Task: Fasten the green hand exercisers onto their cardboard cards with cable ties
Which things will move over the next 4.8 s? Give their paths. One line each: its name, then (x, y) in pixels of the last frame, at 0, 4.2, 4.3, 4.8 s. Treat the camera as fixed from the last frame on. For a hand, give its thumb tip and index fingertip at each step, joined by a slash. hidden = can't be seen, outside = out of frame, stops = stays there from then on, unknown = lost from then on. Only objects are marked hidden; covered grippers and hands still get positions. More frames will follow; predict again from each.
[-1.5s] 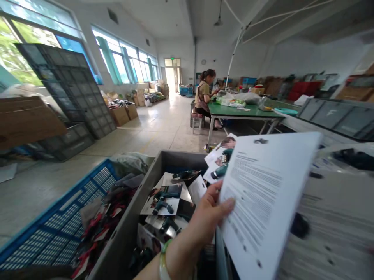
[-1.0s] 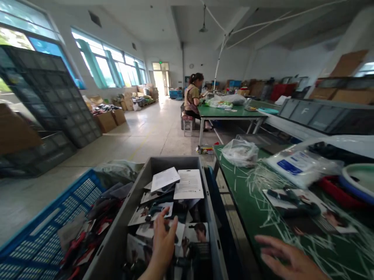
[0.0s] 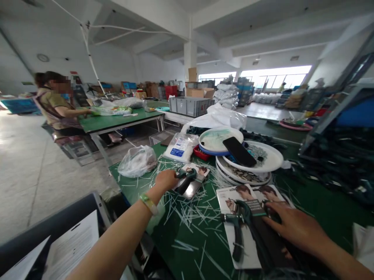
left hand: (179, 179)/(177, 179) outside outside outside/(347, 236)

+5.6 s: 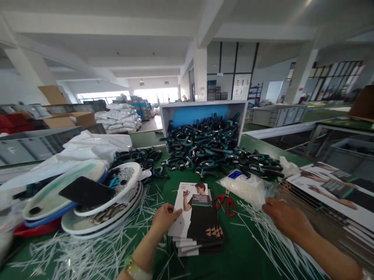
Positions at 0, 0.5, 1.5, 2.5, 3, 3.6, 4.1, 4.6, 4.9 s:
printed cardboard card: (196, 212) (200, 215) (197, 199) (211, 224) (179, 219) (196, 220) (207, 218) (206, 219) (200, 214)
white cable tie: hidden (217, 231) (222, 224) hidden hidden hidden hidden hidden hidden
left hand: (182, 209)/(175, 211) (198, 213)/(192, 204) (194, 206)/(188, 194) (196, 221)/(200, 213) (179, 218)/(181, 215) (185, 223)/(191, 221) (194, 224)/(196, 216) (199, 225)/(201, 215) (195, 212)/(194, 206)
right hand: (273, 210)/(267, 214) (211, 221)/(213, 226) (215, 221)/(220, 228) (207, 205)/(204, 212) (195, 217)/(189, 219) (192, 208)/(187, 210) (223, 200)/(216, 185) (209, 223)/(204, 223) (253, 209)/(256, 209)

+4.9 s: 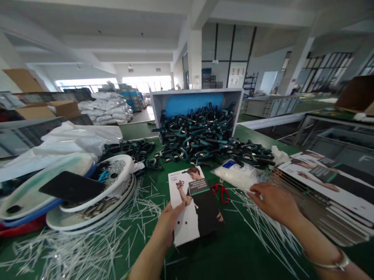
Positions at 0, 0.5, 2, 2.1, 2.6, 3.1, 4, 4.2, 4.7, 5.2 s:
printed cardboard card: (194, 204) (195, 202) (190, 200) (191, 200) (194, 195) (203, 191) (199, 194) (193, 194) (189, 199) (187, 203)
white cable tie: hidden hidden hidden hidden (192, 182) (198, 192) (204, 192) (192, 182) hidden hidden
left hand: (189, 203)/(188, 196) (188, 210)/(182, 200) (181, 208)/(179, 202) (181, 209)/(179, 202) (180, 205)/(179, 200) (192, 186)/(193, 190) (194, 189)/(193, 192) (190, 199)/(186, 192) (168, 202)/(170, 202) (181, 218)/(174, 197)
right hand: (246, 196)/(248, 196) (241, 198)/(241, 203) (201, 232)/(200, 213) (197, 238)/(193, 218) (202, 217)/(198, 205) (212, 208)/(208, 196) (209, 214)/(204, 202) (201, 217)/(196, 207) (199, 221)/(197, 202) (250, 208)/(251, 206)

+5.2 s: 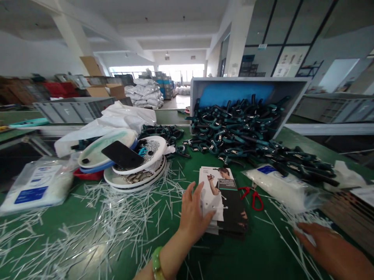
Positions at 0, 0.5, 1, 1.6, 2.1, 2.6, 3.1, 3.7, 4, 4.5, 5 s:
printed cardboard card: (222, 198) (222, 198) (222, 198) (224, 196) (232, 200) (234, 199) (230, 201) (238, 205) (239, 207) (235, 212) (239, 221)
white cable tie: (307, 237) (265, 218) (226, 200) (233, 202) (240, 207) (240, 212) (232, 205) (236, 219) (238, 223) (238, 229) (242, 243)
left hand: (211, 210)/(206, 187) (213, 207)/(215, 199) (209, 210)/(200, 198) (223, 213)/(211, 210) (225, 211)/(220, 210) (232, 212)/(224, 210) (223, 208)/(219, 212) (232, 222)/(222, 225) (235, 226)/(226, 220) (231, 236)/(225, 232) (228, 242)/(226, 235)
right hand: (294, 228)/(295, 225) (230, 208)/(224, 208) (224, 201)/(227, 212) (232, 203)/(237, 216) (238, 208)/(245, 223) (240, 206)/(250, 220) (234, 208)/(243, 225) (238, 215)/(252, 230) (239, 217)/(253, 233) (238, 217)/(252, 234) (244, 234)/(259, 258)

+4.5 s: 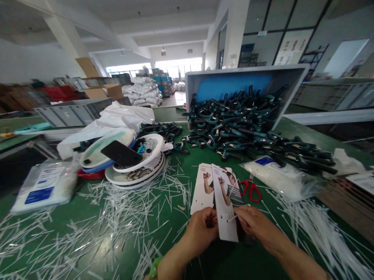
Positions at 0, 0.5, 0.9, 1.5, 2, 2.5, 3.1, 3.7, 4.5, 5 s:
printed cardboard card: (229, 204) (233, 212) (233, 211) (236, 205) (244, 199) (240, 197) (239, 191) (218, 196) (215, 191) (215, 191)
white cable tie: (231, 219) (235, 232) (207, 220) (211, 210) (227, 205) (238, 206) (239, 198) (205, 204) (202, 198) (201, 195)
left hand: (225, 226)/(219, 223) (222, 232)/(221, 225) (220, 223)/(211, 221) (226, 212)/(218, 217) (227, 206)/(228, 205) (237, 208)/(235, 212) (239, 203)/(237, 208) (213, 208)/(210, 203) (206, 206)/(202, 189) (207, 206)/(204, 189)
right hand: (232, 208)/(245, 223) (238, 224)/(251, 245) (239, 238)/(238, 238) (244, 237)/(240, 217) (257, 221)/(250, 204) (255, 223)/(249, 207) (258, 220)/(250, 205) (225, 218)/(219, 207) (235, 158)/(227, 152) (234, 146)/(234, 144)

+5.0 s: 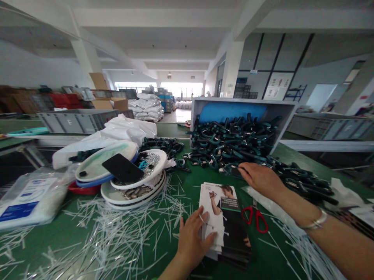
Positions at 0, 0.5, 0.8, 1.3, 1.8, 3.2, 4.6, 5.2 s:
white cable tie: (206, 222) hidden hidden hidden hidden hidden (206, 232) (211, 223)
green hand exerciser: (236, 172) (215, 216) (219, 220) (220, 220) (219, 220) (219, 221) (221, 222) (217, 219)
left hand: (212, 235)/(208, 214) (192, 211)/(192, 201) (211, 199)/(210, 194) (219, 205)/(222, 206) (215, 207)/(222, 206) (215, 216)/(216, 209) (205, 230)/(200, 225) (205, 225)/(210, 224)
right hand: (240, 169)/(240, 167) (218, 237)/(217, 227) (233, 226)/(224, 218) (220, 211)/(222, 215) (219, 209)/(224, 218) (224, 209)/(218, 207) (236, 240)/(230, 238) (218, 222)/(213, 210)

